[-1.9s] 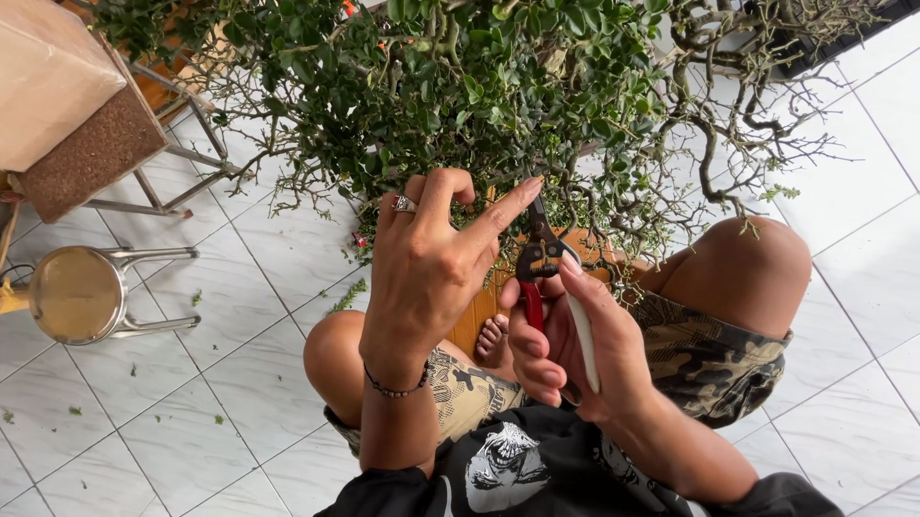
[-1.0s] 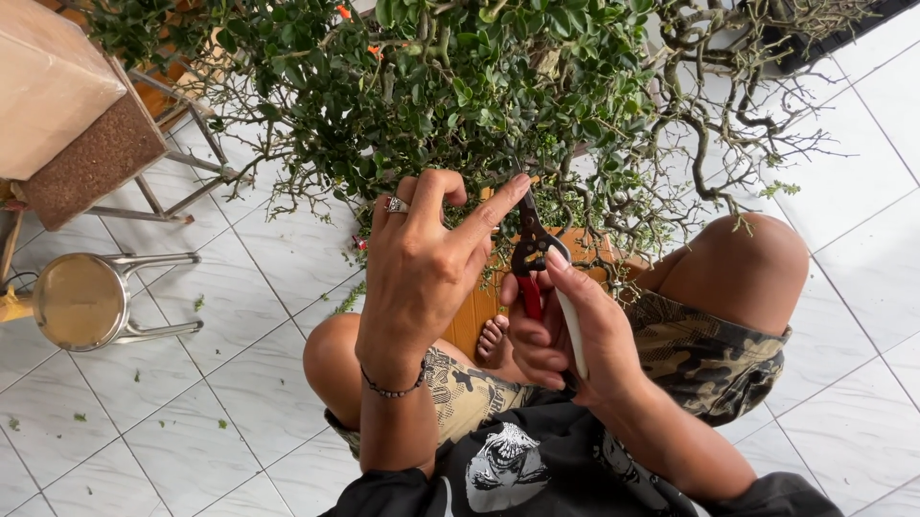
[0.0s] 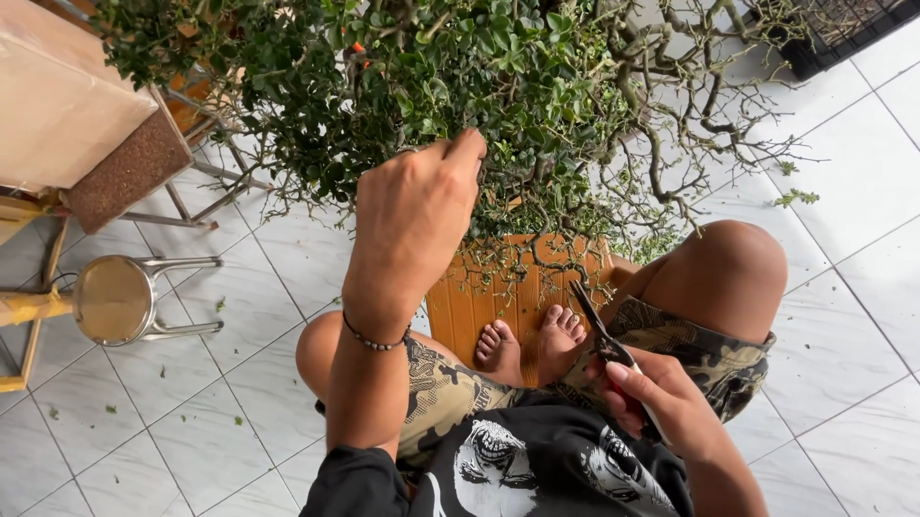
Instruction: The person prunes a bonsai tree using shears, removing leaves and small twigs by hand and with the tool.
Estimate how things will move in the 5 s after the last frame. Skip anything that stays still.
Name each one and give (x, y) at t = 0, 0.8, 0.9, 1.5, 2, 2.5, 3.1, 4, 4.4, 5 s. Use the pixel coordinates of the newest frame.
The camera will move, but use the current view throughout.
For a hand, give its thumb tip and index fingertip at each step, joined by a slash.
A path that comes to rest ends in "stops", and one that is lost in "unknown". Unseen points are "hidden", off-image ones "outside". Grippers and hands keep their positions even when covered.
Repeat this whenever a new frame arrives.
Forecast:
pruning shears with red and white handles: (614, 352) (613, 355) (614, 353) (614, 353) (612, 354) (625, 354) (632, 364) (660, 375) (736, 372) (717, 351)
left hand: (464, 153)/(467, 163) (449, 160)/(465, 166) (455, 162)/(461, 171) (449, 343)/(438, 344) (305, 277)/(251, 227) (487, 203)/(474, 222) (476, 202)/(478, 216) (511, 249)/(496, 253) (581, 226)/(571, 231) (581, 222)/(582, 218)
right hand: (611, 366)/(591, 382) (609, 370)/(595, 387) (610, 368)/(596, 387) (608, 367)/(594, 382) (605, 368)/(591, 379) (617, 368)/(600, 378) (624, 380)/(613, 390) (651, 392)/(636, 402) (722, 392)/(695, 375) (707, 367)/(685, 360)

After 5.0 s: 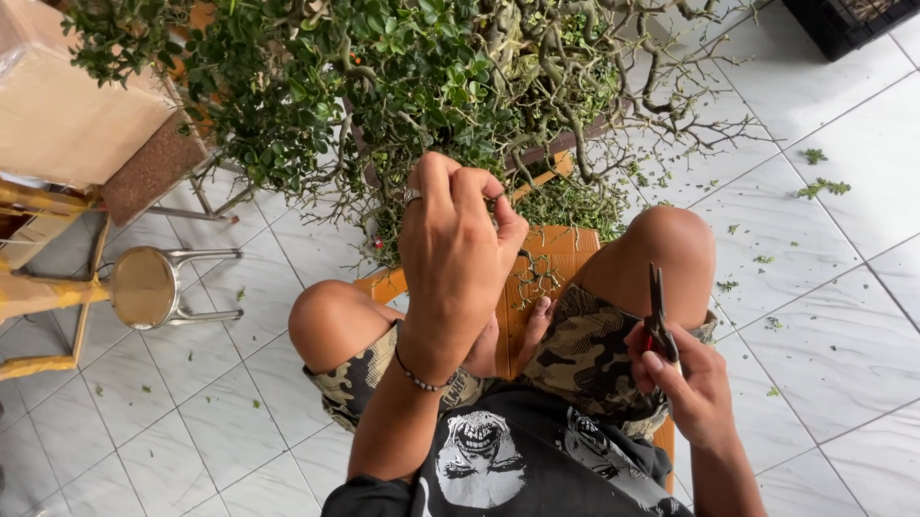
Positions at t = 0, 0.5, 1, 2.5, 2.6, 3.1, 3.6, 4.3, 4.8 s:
pruning shears with red and white handles: (660, 337) (636, 336) (662, 280) (621, 180) (622, 176) (633, 212) (594, 210) (611, 223) (590, 209)
left hand: (495, 202)/(487, 197) (436, 208)/(434, 209) (401, 258)/(390, 260) (504, 239)/(507, 196) (508, 241)/(508, 195) (505, 238)/(502, 193) stops
right hand: (646, 353)/(630, 346) (616, 352)/(606, 336) (651, 301)/(663, 243) (637, 205)/(653, 148) (635, 199)/(658, 142) (640, 240)/(656, 181) (607, 219)/(618, 172) (625, 249)/(633, 199) (599, 219)/(610, 186)

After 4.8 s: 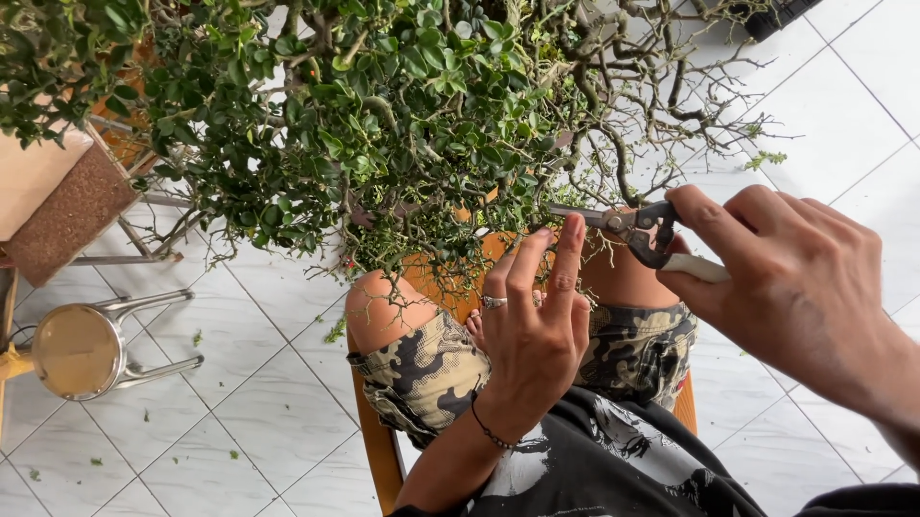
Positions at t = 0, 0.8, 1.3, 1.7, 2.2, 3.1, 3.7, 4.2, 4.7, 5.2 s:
pruning shears with red and white handles: (651, 234) (634, 228) (648, 241) (638, 231) (630, 230) (639, 233) (634, 229) (691, 259) (670, 260) (625, 258)
left hand: (563, 276)/(575, 227) (554, 275)/(563, 231) (563, 278)/(575, 234) (566, 277)/(574, 233) (565, 278)/(569, 232) (560, 275)/(577, 237) (558, 279)/(580, 238) (518, 252)/(504, 208) (514, 238)/(497, 208) (530, 217)/(522, 202)
right hand: (660, 243)/(675, 209) (653, 200)/(660, 176) (654, 253)/(671, 212) (663, 265)/(660, 205) (652, 267)/(637, 200) (652, 269)/(657, 187) (643, 259)/(648, 198) (688, 286)/(699, 218) (658, 313)/(686, 219) (605, 298)/(653, 230)

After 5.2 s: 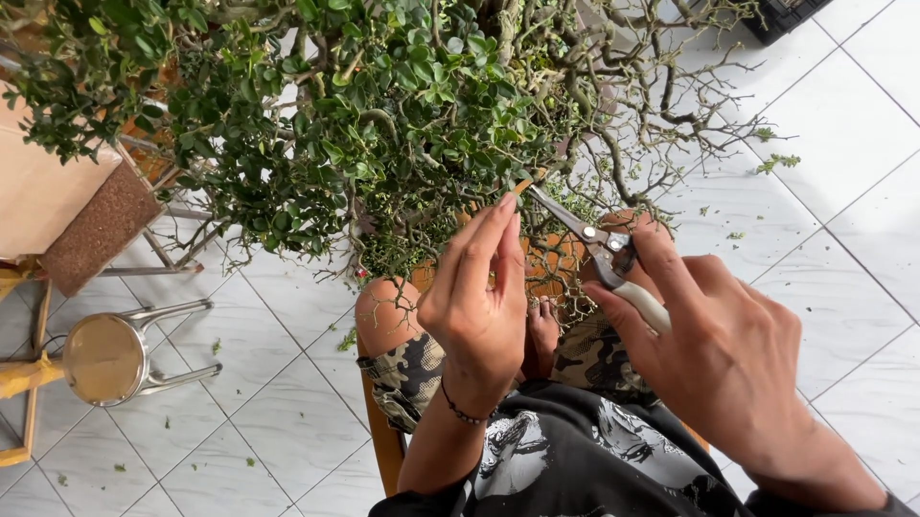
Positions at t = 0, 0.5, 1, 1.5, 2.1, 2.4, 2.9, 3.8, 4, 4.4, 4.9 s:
pruning shears with red and white handles: (611, 254) (594, 241) (595, 237) (591, 233) (597, 235) (595, 236) (604, 229) (620, 266) (647, 267) (663, 201) (641, 189)
left hand: (515, 216)/(505, 202) (526, 222)/(514, 212) (526, 225)/(517, 215) (526, 230)/(520, 217) (524, 229)/(518, 216) (528, 226)/(517, 216) (517, 229)/(513, 216) (496, 162)/(497, 190) (490, 175)/(496, 182) (495, 200)/(488, 191) (526, 221)/(507, 206)
right hand: (593, 294)/(637, 227) (574, 277)/(618, 215) (576, 268)/(625, 213) (576, 259)/(619, 207) (579, 269)/(620, 215) (577, 268)/(620, 211) (584, 257)/(629, 213) (609, 297)/(654, 233) (630, 302)/(680, 238) (640, 242)/(695, 174) (619, 240)/(671, 140)

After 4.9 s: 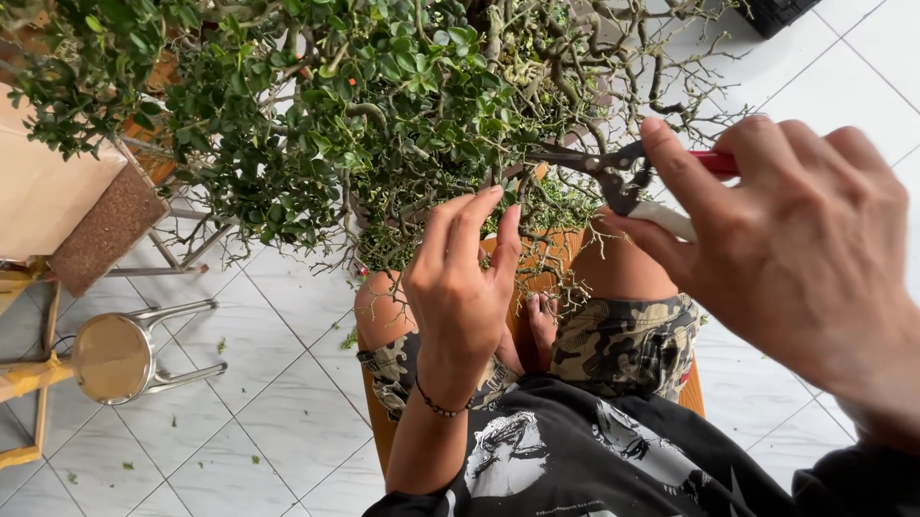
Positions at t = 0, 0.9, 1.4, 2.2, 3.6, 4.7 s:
pruning shears with red and white handles: (627, 177) (607, 166) (626, 162) (623, 217) (668, 197) (668, 161)
left hand: (515, 210)/(496, 195) (511, 210)/(495, 194) (511, 210)/(498, 197) (515, 211)/(502, 195) (518, 181)/(515, 152) (501, 174)/(506, 170)
right hand: (607, 227)/(656, 128) (598, 220)/(640, 121) (612, 224)/(656, 117) (605, 240)/(670, 247) (652, 251)/(713, 177) (656, 208)/(710, 110)

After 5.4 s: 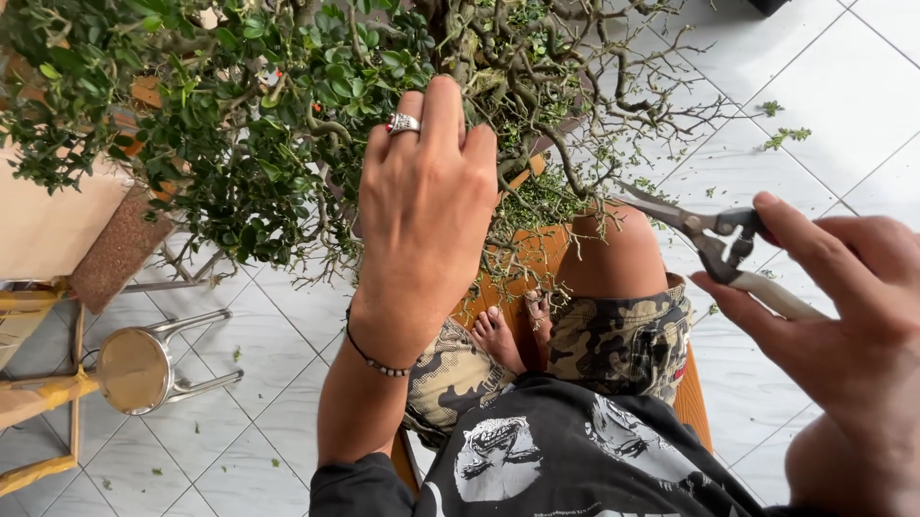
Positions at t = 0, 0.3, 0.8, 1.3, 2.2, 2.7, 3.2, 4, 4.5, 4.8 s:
pruning shears with red and white handles: (726, 243) (762, 273) (786, 283) (772, 289) (613, 273) (557, 248) (543, 240) (541, 243) (534, 246) (531, 247)
left hand: (471, 151)/(459, 162) (482, 174)/(451, 179) (477, 162)/(454, 165) (368, 276)/(361, 256) (426, 277)/(401, 258) (432, 226)/(426, 204) (428, 223)/(426, 199) (430, 226)/(421, 196) (436, 228)/(422, 200) (437, 230)/(420, 199)
right hand: (702, 276)/(770, 205) (739, 299)/(787, 249) (757, 304)/(808, 266) (743, 311)/(790, 270) (595, 299)/(629, 247) (552, 270)/(580, 227) (532, 269)/(566, 215) (527, 279)/(567, 216) (520, 278)/(555, 217) (519, 275)/(550, 223)

